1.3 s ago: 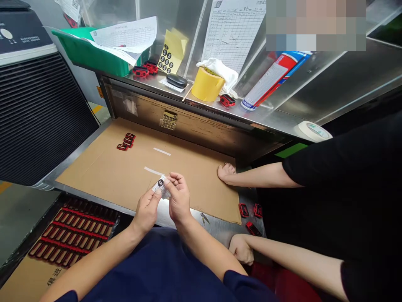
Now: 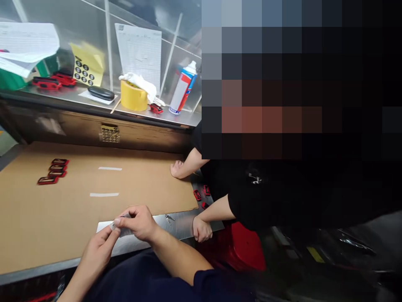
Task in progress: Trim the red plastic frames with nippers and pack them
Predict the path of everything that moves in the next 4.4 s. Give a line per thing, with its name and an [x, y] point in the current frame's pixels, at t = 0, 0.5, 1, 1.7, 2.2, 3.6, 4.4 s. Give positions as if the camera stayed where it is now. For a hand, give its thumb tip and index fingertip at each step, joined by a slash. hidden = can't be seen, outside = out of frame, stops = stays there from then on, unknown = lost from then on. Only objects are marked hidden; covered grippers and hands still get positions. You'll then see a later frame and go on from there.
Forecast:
clear printed card with black round sticker: [118, 224] [124, 220] [115, 221] [104, 222] [120, 216] [138, 215] [141, 215]
left hand: [121, 224]/[127, 223] [130, 224]/[130, 225] [122, 220]/[122, 223] [107, 217]/[110, 220] [118, 217]/[117, 215] [131, 221]/[127, 228] [138, 222]/[135, 222]
right hand: [112, 222]/[114, 222] [122, 214]/[122, 208] [119, 225]/[120, 224] [116, 222]/[119, 223] [132, 208]/[134, 208] [146, 214]/[150, 217] [149, 209]/[149, 212]

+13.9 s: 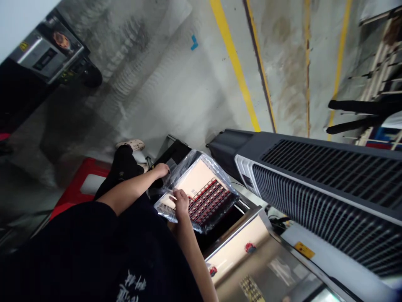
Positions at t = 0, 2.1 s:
left hand: [171, 170]/[170, 170] [176, 177]/[173, 173]

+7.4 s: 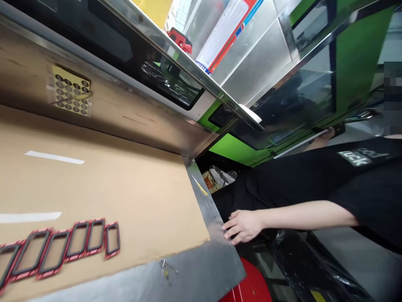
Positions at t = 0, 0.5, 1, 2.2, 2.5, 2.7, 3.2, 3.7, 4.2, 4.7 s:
red and black plastic frame: [112, 240] [112, 240] [112, 240] [112, 240] [108, 238] [104, 236] outside outside outside outside
red and black plastic frame: [95, 237] [95, 237] [95, 237] hidden hidden hidden outside outside outside outside
right hand: [235, 222]/[221, 220] [240, 232]/[239, 237] [251, 252]/[251, 252] [160, 277]/[162, 261] [163, 277]/[164, 261] [165, 277]/[165, 262] outside outside outside outside

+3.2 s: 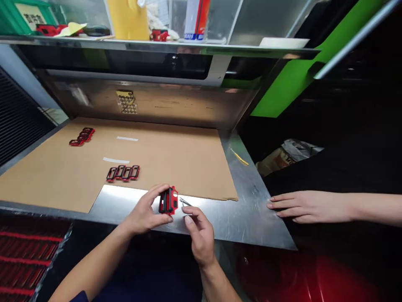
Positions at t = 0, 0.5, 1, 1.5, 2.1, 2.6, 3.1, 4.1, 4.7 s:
red and black plastic frame: [171, 200] [156, 230] [139, 237] [147, 229] [151, 222] [148, 226] [149, 230] [141, 234] [140, 233]
red and black plastic frame: [165, 201] [150, 231] [135, 239] [142, 231] [132, 231] [137, 232] [135, 238] [131, 241] [130, 239]
left hand: [170, 213]/[169, 183] [156, 244]/[154, 214] [140, 255]/[139, 220] [147, 247]/[148, 214] [134, 217]/[141, 225] [145, 231]/[151, 228] [144, 241]/[151, 222] [140, 244]/[141, 213] [139, 244]/[135, 212]
right hand: [185, 214]/[181, 208] [154, 243]/[156, 239] [143, 251]/[141, 241] [147, 235]/[146, 229] [154, 221]/[152, 224] [147, 228]/[143, 231] [149, 239]/[142, 234] [148, 242]/[145, 231] [140, 241]/[142, 228]

